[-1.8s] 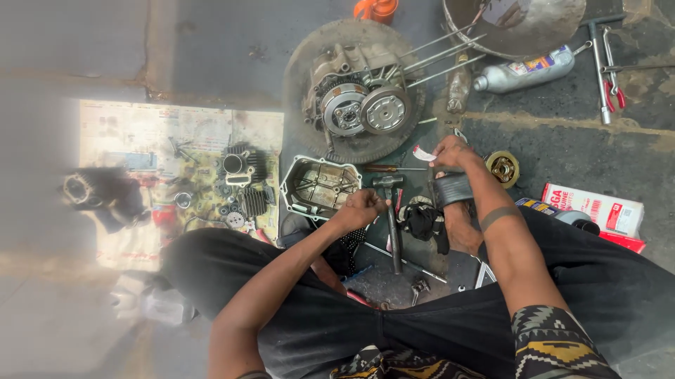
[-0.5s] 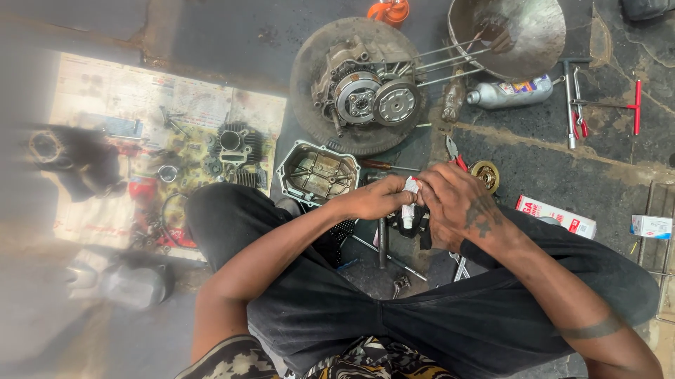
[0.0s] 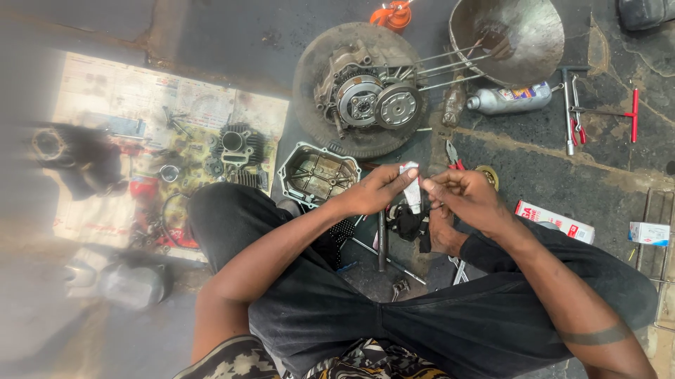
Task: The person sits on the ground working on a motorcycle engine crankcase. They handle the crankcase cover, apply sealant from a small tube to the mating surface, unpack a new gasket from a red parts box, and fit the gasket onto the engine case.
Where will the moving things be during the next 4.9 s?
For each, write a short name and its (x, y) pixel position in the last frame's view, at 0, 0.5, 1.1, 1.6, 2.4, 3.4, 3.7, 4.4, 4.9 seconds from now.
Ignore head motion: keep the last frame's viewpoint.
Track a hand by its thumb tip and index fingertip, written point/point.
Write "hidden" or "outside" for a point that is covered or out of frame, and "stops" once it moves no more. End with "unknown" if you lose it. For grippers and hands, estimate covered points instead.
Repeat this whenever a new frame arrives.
small red and white sealant tube: (412, 187) (420, 180) (419, 185) (419, 200) (417, 208) (416, 210) (413, 209) (412, 210) (403, 195)
left hand: (416, 175)/(421, 191) (420, 183)/(410, 181) (419, 187)/(402, 189) (424, 194)/(429, 193) (424, 196)/(431, 196) (428, 197)/(436, 201) (427, 197)/(438, 197) (424, 196)/(436, 203) (415, 180)/(421, 197)
right hand: (437, 176)/(428, 182) (421, 197)/(416, 188) (419, 198)/(413, 195) (425, 204)/(426, 209) (425, 207)/(429, 209) (436, 207)/(428, 185) (435, 207)/(430, 188) (433, 213)/(429, 185) (437, 211)/(446, 205)

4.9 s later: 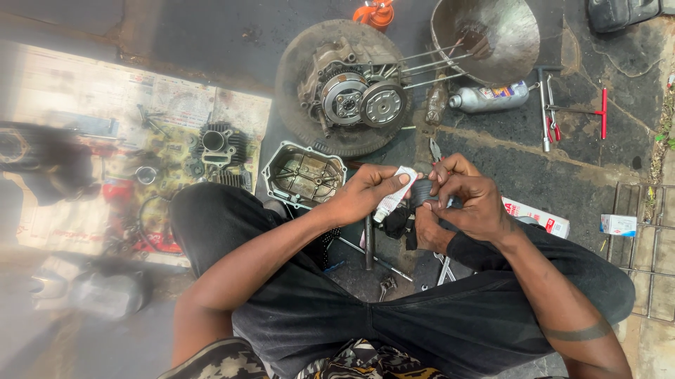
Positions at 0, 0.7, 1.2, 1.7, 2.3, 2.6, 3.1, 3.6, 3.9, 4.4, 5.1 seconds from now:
small red and white sealant tube: (394, 194) (399, 200) (398, 206) (398, 202) (399, 207) (402, 195) (464, 132) stops
black patterned rag: (399, 224) (399, 224) (399, 224) (399, 224) (399, 224) (399, 224) (407, 209) (432, 187) (440, 163) (430, 193) (389, 221)
left hand: (407, 179)/(412, 195) (410, 184)/(413, 203) (413, 192)/(423, 198) (410, 185)/(414, 199) (416, 188)/(425, 194) (418, 179)/(421, 189) (416, 192)/(405, 173) (426, 157)/(440, 165) (418, 140)/(437, 141) (418, 190)/(412, 205) (395, 195)/(392, 191)
right hand: (428, 209)/(437, 203) (416, 214)/(444, 180) (421, 203)/(444, 189) (420, 206)/(450, 177) (418, 213)/(452, 176) (475, 194)/(531, 136) (605, 115)/outside (485, 178)/(512, 116) (459, 170)/(474, 128) (476, 191)/(466, 145) (468, 199)/(453, 166)

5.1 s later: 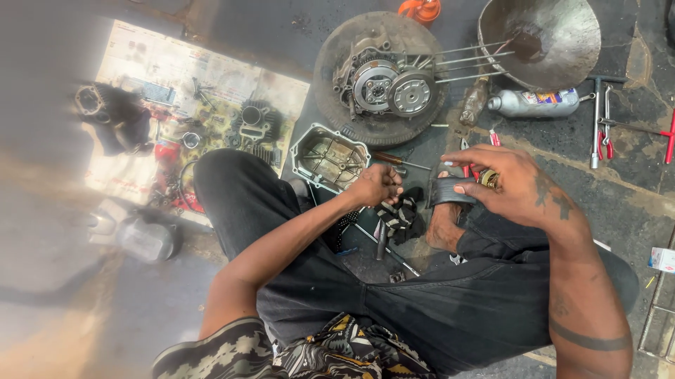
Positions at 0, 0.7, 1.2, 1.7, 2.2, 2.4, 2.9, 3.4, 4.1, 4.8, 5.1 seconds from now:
left hand: (401, 189)/(398, 185) (409, 204)/(411, 192) (406, 177)/(413, 162) (406, 177)/(416, 163) (403, 170)/(412, 150) (402, 170)/(413, 144) (407, 187)/(417, 166) (407, 192)/(418, 172) (410, 180)/(418, 170) (412, 182)/(417, 171) (411, 179)/(420, 164)
right hand: (455, 190)/(444, 156) (429, 199)/(414, 164) (410, 196)/(410, 161) (407, 197)/(409, 159) (405, 202)/(401, 161) (415, 196)/(405, 160) (412, 204)/(418, 165) (409, 213)/(413, 177) (417, 205)/(414, 173) (418, 204)/(413, 175) (419, 202)/(415, 170)

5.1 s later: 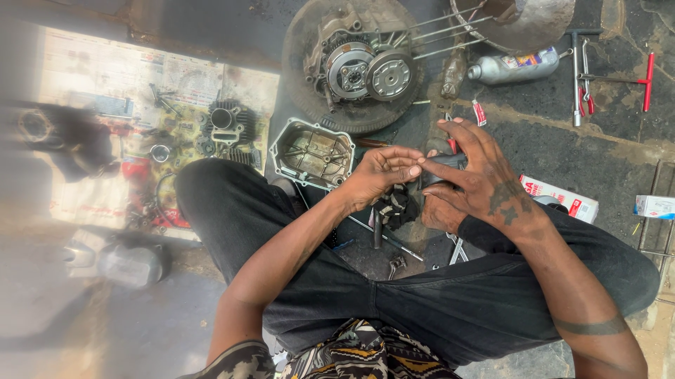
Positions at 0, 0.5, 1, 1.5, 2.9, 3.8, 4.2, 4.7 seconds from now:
black patterned rag: (398, 205) (398, 205) (392, 196) (406, 195) (371, 209) stops
left hand: (415, 174)/(422, 158) (405, 154)/(406, 134) (393, 136)/(384, 117) (341, 106)/(325, 101) (340, 106)/(327, 107) (263, 73)/(263, 68) (263, 74)/(265, 70) (275, 76)/(274, 71)
right hand: (428, 200)/(421, 167) (433, 187)/(417, 152) (418, 193)/(410, 168) (408, 205)/(403, 202) (352, 121)/(357, 89) (337, 159)/(324, 147) (342, 162)/(331, 156) (334, 155)/(334, 148)

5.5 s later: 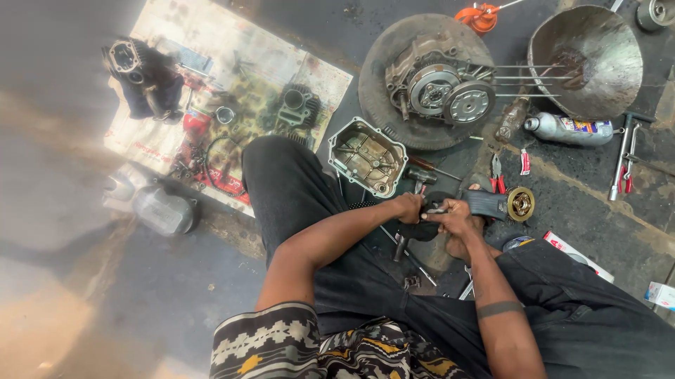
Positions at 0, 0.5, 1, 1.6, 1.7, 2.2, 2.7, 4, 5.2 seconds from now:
black patterned rag: (424, 218) (402, 222) (394, 223) (394, 223) (394, 223) (394, 223) (394, 223) hidden hidden
metal crankcase cover: (367, 157) (367, 157) (377, 166) (421, 209) (423, 214) (427, 226) (435, 194) (412, 232) (448, 207)
left hand: (421, 214)/(424, 197) (396, 215)/(401, 201) (392, 151)/(383, 123) (427, 201)/(419, 171) (440, 211)/(431, 171) (453, 221)/(450, 193) (451, 184)/(456, 175) (452, 202)/(462, 215) (477, 196)/(474, 172)
right hand: (425, 221)/(433, 218) (410, 215)/(405, 213) (392, 179)/(406, 186) (459, 197)/(489, 210) (465, 206)/(496, 219) (472, 206)/(492, 215) (541, 156)/(520, 146) (526, 162)/(496, 156) (484, 266)/(536, 180)

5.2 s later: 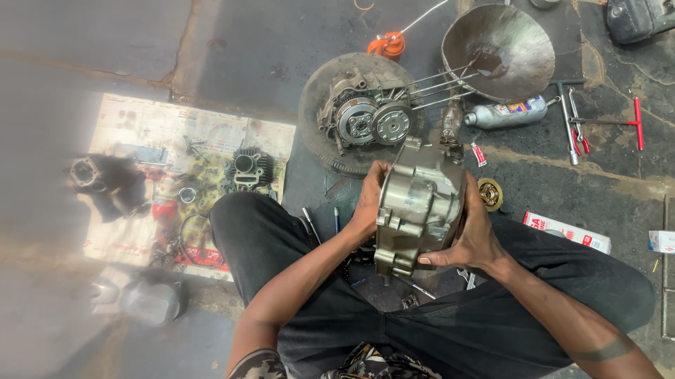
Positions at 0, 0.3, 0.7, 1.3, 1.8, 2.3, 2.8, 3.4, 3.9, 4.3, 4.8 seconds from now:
metal crankcase cover: (420, 207) (413, 203) (407, 204) (405, 206) (378, 222) (375, 211) (383, 212) (394, 211) (398, 207) (427, 189) (436, 185)
left hand: (412, 196)/(405, 175) (396, 206)/(391, 188) (366, 179)/(393, 179) (407, 242)/(413, 214) (401, 250)/(390, 219) (402, 234)/(390, 217) (401, 232)/(400, 214) (407, 237)/(407, 220) (406, 230)/(406, 214) (395, 222)/(404, 191) (368, 223)/(385, 161)
right hand: (424, 262)/(449, 168) (421, 258)/(472, 166) (422, 250)/(453, 172) (419, 256)/(421, 177) (410, 246)/(406, 186) (401, 237)/(405, 200) (412, 226)/(405, 203) (414, 235)/(412, 208) (421, 217)/(417, 189) (501, 137)/(472, 150) (511, 199)/(489, 141)

